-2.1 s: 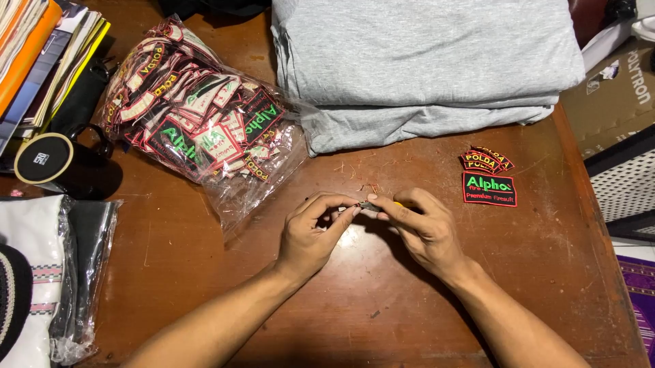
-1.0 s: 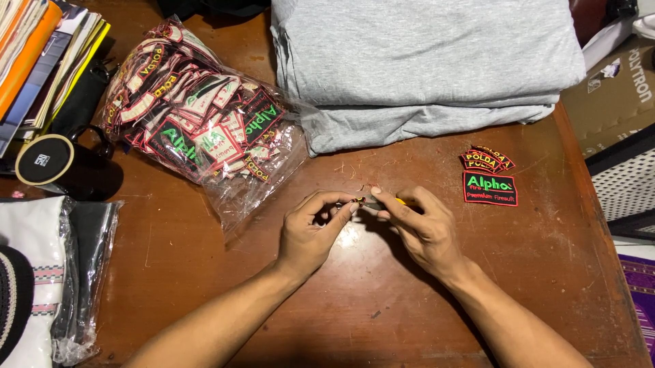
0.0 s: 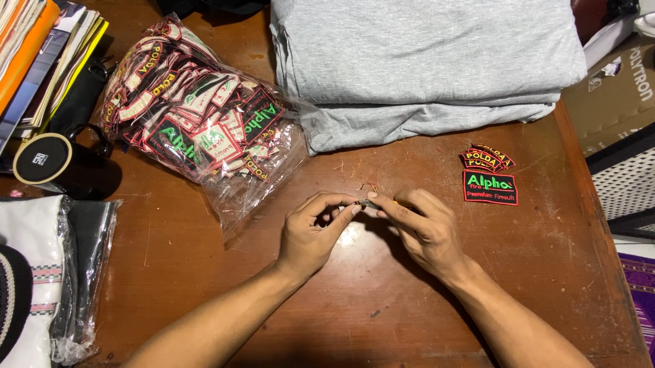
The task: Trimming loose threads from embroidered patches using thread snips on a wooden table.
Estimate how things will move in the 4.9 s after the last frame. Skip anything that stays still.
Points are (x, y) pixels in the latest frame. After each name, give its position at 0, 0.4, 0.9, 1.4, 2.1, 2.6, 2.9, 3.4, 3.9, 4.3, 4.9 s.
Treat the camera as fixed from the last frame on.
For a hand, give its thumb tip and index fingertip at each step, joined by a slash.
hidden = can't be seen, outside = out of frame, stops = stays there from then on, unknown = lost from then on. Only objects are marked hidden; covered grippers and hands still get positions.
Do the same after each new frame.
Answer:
yellow-handled thread snips: (381, 205) (385, 204) (386, 206) (407, 212) (396, 219) (402, 210) (401, 208) (411, 199) (408, 205) (411, 197) (439, 149)
curved POLDA embroidered patch: (355, 203) (357, 201) (358, 203) (369, 203) (367, 203) (370, 194) (368, 197) (371, 198) (376, 200) (372, 205) (397, 160)
left hand: (358, 207)/(357, 200) (356, 206)/(354, 199) (359, 207)/(356, 199) (351, 205)/(362, 193) (359, 209)/(345, 174) (353, 202)/(341, 169) (337, 188)/(339, 172) (351, 199)/(349, 183) (353, 199)/(352, 192) (351, 205)/(349, 201) (322, 202)/(323, 198)
right hand: (382, 214)/(373, 201) (386, 204)/(377, 190) (387, 210)/(380, 196) (375, 215)/(374, 217) (376, 222)/(381, 215) (382, 209)/(382, 206) (378, 205)/(377, 205) (390, 195)/(390, 198) (375, 207)/(379, 205) (376, 200)/(380, 191) (406, 160)/(410, 155)

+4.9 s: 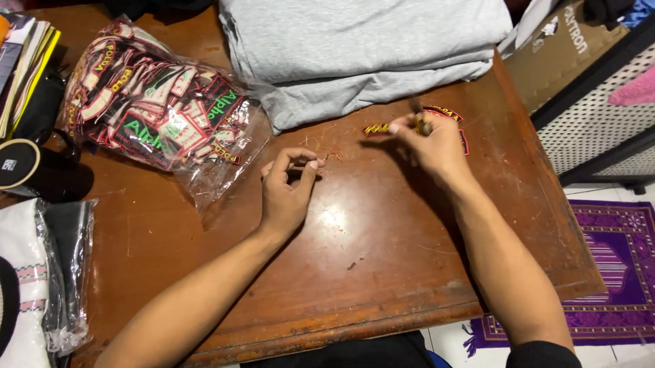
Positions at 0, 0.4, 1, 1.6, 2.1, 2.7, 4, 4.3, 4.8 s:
yellow-handled thread snips: (420, 120) (459, 103) (383, 163) (384, 164) (403, 164) stops
curved POLDA embroidered patch: (382, 128) (456, 135) stops
curved POLDA embroidered patch: hidden hidden hidden hidden (359, 167) (361, 168) (365, 178) stops
left hand: (316, 163)/(316, 159) (315, 167)/(316, 162) (328, 160)/(333, 156) (311, 156)/(299, 143) (358, 200)/(365, 198) (343, 177)/(352, 176) (356, 179)/(356, 176) stops
right hand: (390, 130)/(394, 127) (440, 103)/(439, 101) (373, 170)/(381, 158) (374, 173)/(382, 160) (374, 168)/(374, 155) (370, 175)/(371, 164) (384, 158)/(385, 168) (378, 170)/(382, 174) (380, 167)/(376, 164)

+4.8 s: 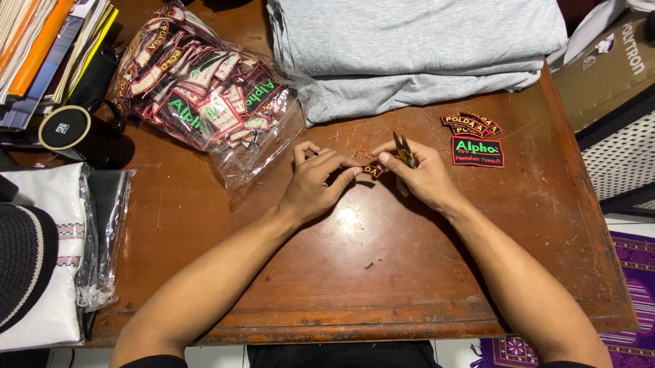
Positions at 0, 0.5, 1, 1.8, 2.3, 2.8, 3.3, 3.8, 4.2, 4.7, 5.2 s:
yellow-handled thread snips: (405, 154) (402, 161) (405, 158) (401, 161) (403, 160) (402, 160) (402, 162) (403, 160) (407, 148) (381, 161) (379, 159)
curved POLDA embroidered patch: (369, 171) (367, 166) (366, 167) (362, 161) (355, 153) (361, 160) (359, 158) (351, 151) stops
left hand: (359, 170)/(360, 167) (355, 166)/(355, 165) (357, 167)/(357, 165) (353, 162)/(353, 162) (345, 154)/(346, 154) (351, 160)/(352, 161) (348, 158)/(349, 156) (344, 149)/(345, 151) (344, 150)/(344, 152) (342, 151)/(346, 154) (342, 150)/(350, 148)
right hand: (382, 158)/(379, 155) (378, 171)/(377, 161) (379, 164)/(377, 162) (382, 171)/(382, 168) (377, 168)/(376, 153) (373, 169)/(372, 163) (372, 171)/(373, 165) (373, 172)/(373, 167) (384, 153)/(386, 139) (373, 165)/(366, 144) (375, 167)/(368, 147)

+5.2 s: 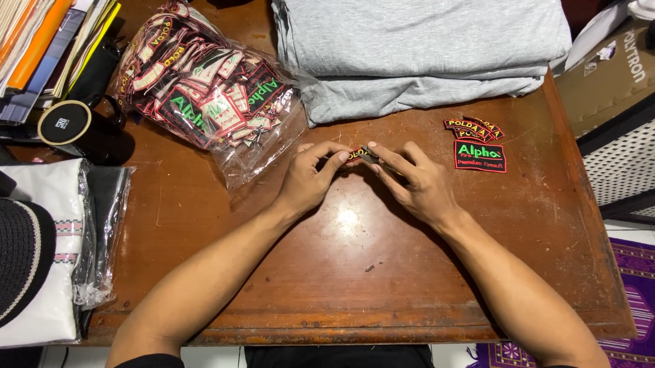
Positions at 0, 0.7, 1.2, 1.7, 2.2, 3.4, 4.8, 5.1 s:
yellow-handled thread snips: (383, 162) (412, 147) (383, 166) (387, 163) (388, 161) (381, 165) (372, 165) (368, 163)
right hand: (379, 169)/(372, 149) (401, 149)/(413, 139) (375, 169)/(370, 152) (375, 166)/(370, 146) (377, 164)/(375, 144) (366, 169)/(366, 155) (378, 170)/(362, 156) (381, 168)/(366, 155)

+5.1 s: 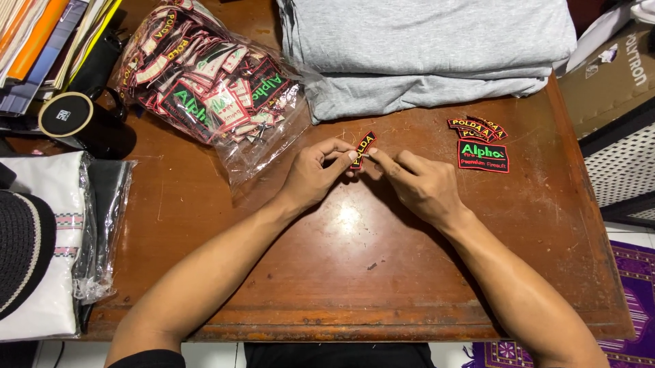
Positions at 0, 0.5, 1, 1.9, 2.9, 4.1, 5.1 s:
yellow-handled thread snips: (375, 160) (379, 160) (378, 160) (370, 176) (402, 158) (387, 163) (388, 164)
right hand: (387, 165)/(372, 152) (384, 167)/(374, 150) (381, 166)/(373, 150) (377, 180)/(368, 165) (386, 161)/(394, 141) (377, 165)/(372, 154) (375, 165)/(371, 156)

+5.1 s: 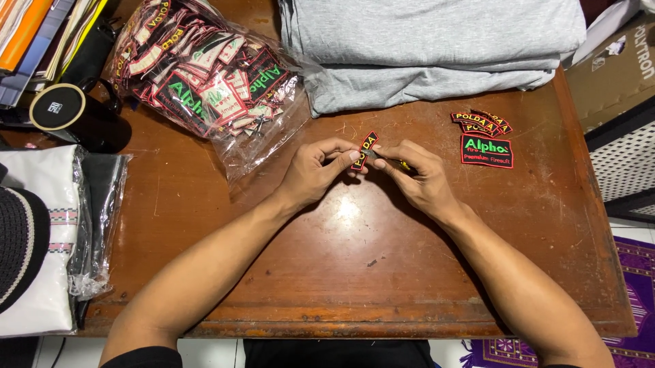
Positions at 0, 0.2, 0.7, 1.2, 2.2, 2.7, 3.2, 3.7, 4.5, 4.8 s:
yellow-handled thread snips: (389, 159) (389, 158) (415, 133) (402, 160) (407, 155) (399, 162) (397, 153) (389, 158) stops
curved POLDA embroidered patch: (364, 149) (364, 149) (369, 152) (372, 157) (372, 161) (365, 169) (363, 155) stops
right hand: (375, 160)/(371, 150) (376, 159)/(371, 148) (412, 137)/(407, 125) (372, 174)/(369, 161) (382, 161)/(384, 160) (383, 170)/(378, 162) (382, 161)/(384, 138) (378, 160)/(372, 140) stops

